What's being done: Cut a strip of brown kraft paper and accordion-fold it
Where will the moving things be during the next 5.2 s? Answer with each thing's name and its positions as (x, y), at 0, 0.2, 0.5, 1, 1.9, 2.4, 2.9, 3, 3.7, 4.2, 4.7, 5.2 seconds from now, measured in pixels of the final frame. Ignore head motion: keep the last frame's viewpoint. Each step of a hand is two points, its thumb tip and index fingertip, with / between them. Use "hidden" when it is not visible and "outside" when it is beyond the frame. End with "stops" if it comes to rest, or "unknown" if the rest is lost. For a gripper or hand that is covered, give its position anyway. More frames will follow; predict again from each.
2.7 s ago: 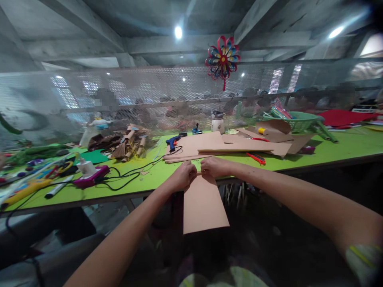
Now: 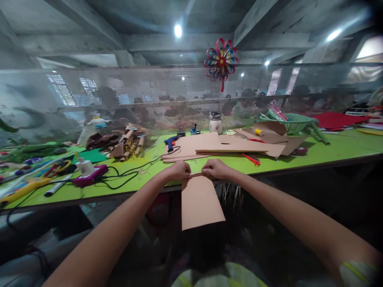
brown kraft paper strip: (201, 200) (200, 202) (199, 204) (204, 199) (209, 214) (200, 229) (192, 215) (198, 203) (196, 193) stops
left hand: (191, 177)/(189, 176) (190, 178)/(189, 178) (191, 177)/(188, 177) (194, 176)/(194, 177) (192, 181)/(192, 186) (201, 207)/(208, 201) (189, 176)/(194, 176) (183, 166)/(187, 168) (193, 171)/(193, 172) (192, 172)/(193, 173) stops
right hand: (203, 172)/(205, 175) (201, 176)/(202, 173) (201, 175)/(202, 174) (204, 173)/(202, 174) (205, 174)/(202, 179) (216, 213)/(193, 194) (204, 178)/(202, 179) (201, 176)/(202, 177) (198, 172)/(199, 174) (197, 172)/(198, 173) (202, 174)/(202, 174) (208, 175)/(202, 175)

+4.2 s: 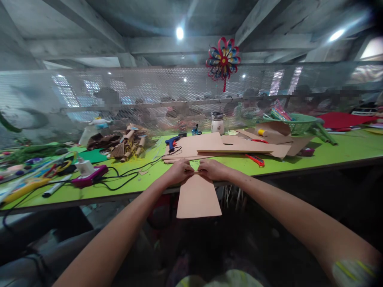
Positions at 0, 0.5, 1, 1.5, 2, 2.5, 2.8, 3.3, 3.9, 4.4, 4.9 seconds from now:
brown kraft paper strip: (198, 194) (199, 195) (200, 196) (199, 198) (201, 197) (201, 197) (201, 196) (216, 191) (176, 207) (201, 200) (198, 199)
left hand: (194, 173)/(195, 174) (194, 174)/(194, 177) (192, 175)/(197, 175) (190, 178)/(196, 176) (192, 173)/(191, 176) (190, 175)/(192, 176) (188, 178)/(188, 176) (192, 176)/(193, 174) unknown
right hand: (199, 173)/(200, 173) (204, 174)/(204, 175) (210, 176)/(204, 176) (211, 178)/(202, 177) (211, 180)/(203, 178) (209, 177)/(204, 177) (209, 178)/(203, 175) (215, 168)/(207, 159) (207, 184)/(203, 183) (201, 177)/(203, 177) (201, 176)/(200, 176)

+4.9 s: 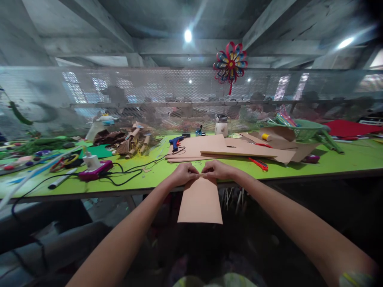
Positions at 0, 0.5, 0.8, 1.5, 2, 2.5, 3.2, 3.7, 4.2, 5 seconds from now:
brown kraft paper strip: (200, 199) (203, 198) (203, 198) (204, 198) (204, 198) (203, 199) (204, 202) (206, 205) (215, 205) (218, 218)
left hand: (199, 176)/(199, 177) (198, 176)/(198, 177) (197, 176)/(199, 177) (197, 178)/(199, 179) (196, 180)/(197, 181) (194, 179)/(198, 180) (199, 176)/(195, 177) (201, 176)/(196, 180) (207, 183)/(206, 184) (204, 190)/(206, 191)
right hand: (204, 176)/(203, 177) (204, 177)/(205, 177) (205, 176)/(205, 177) (212, 177)/(208, 179) (218, 180)/(211, 181) (212, 181)/(208, 180) (213, 185)/(206, 180) (216, 181)/(207, 175) (214, 181)/(215, 185) (221, 185)/(215, 188)

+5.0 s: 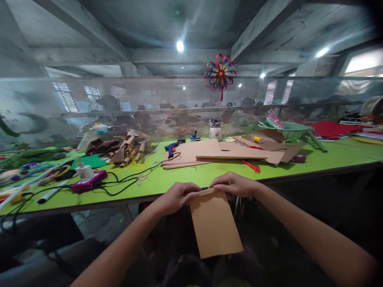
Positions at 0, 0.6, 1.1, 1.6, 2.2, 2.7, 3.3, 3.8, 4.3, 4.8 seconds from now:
brown kraft paper strip: (214, 221) (214, 231) (190, 220) (201, 200) (197, 199) (201, 198) stops
left hand: (200, 194)/(202, 195) (204, 210)/(211, 208) unknown
right hand: (215, 188)/(210, 192) (219, 215)/(206, 204) (208, 186)/(208, 185) (197, 181)/(201, 180) (205, 181)/(203, 180) (203, 180)/(202, 181) (206, 181)/(206, 181) (207, 183)/(207, 183) (209, 184)/(206, 184) (209, 186)/(207, 186)

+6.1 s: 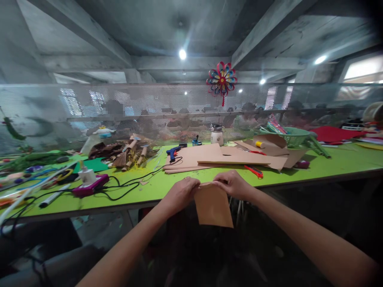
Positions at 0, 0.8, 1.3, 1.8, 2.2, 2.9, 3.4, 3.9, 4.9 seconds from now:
brown kraft paper strip: (212, 204) (215, 242) (204, 212) (202, 201) (202, 200) (204, 201) (204, 199) (204, 200) (207, 202)
right hand: (213, 183)/(213, 186) (223, 224)/(203, 211) (216, 186)/(212, 188) (201, 184)/(201, 185) (203, 183)/(200, 184) (206, 185)/(207, 185) (211, 185)/(211, 185) (211, 185)/(210, 184) (214, 181)/(211, 184)

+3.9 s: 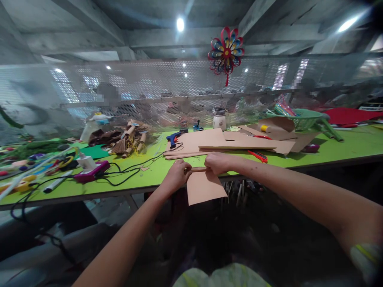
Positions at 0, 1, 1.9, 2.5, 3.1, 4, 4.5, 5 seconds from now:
left hand: (191, 171)/(191, 171) (194, 171)/(193, 170) (197, 171)/(194, 172) (197, 171)/(194, 172) (196, 172)/(192, 175) (197, 178)/(195, 180) (190, 179)/(194, 180) (195, 174)/(192, 176)
right hand: (212, 170)/(211, 170) (215, 167)/(211, 170) (202, 172)/(202, 172) (203, 171)/(203, 171) (204, 173)/(204, 172) (209, 175)/(210, 174) (213, 177)/(214, 177) (216, 183)/(214, 179)

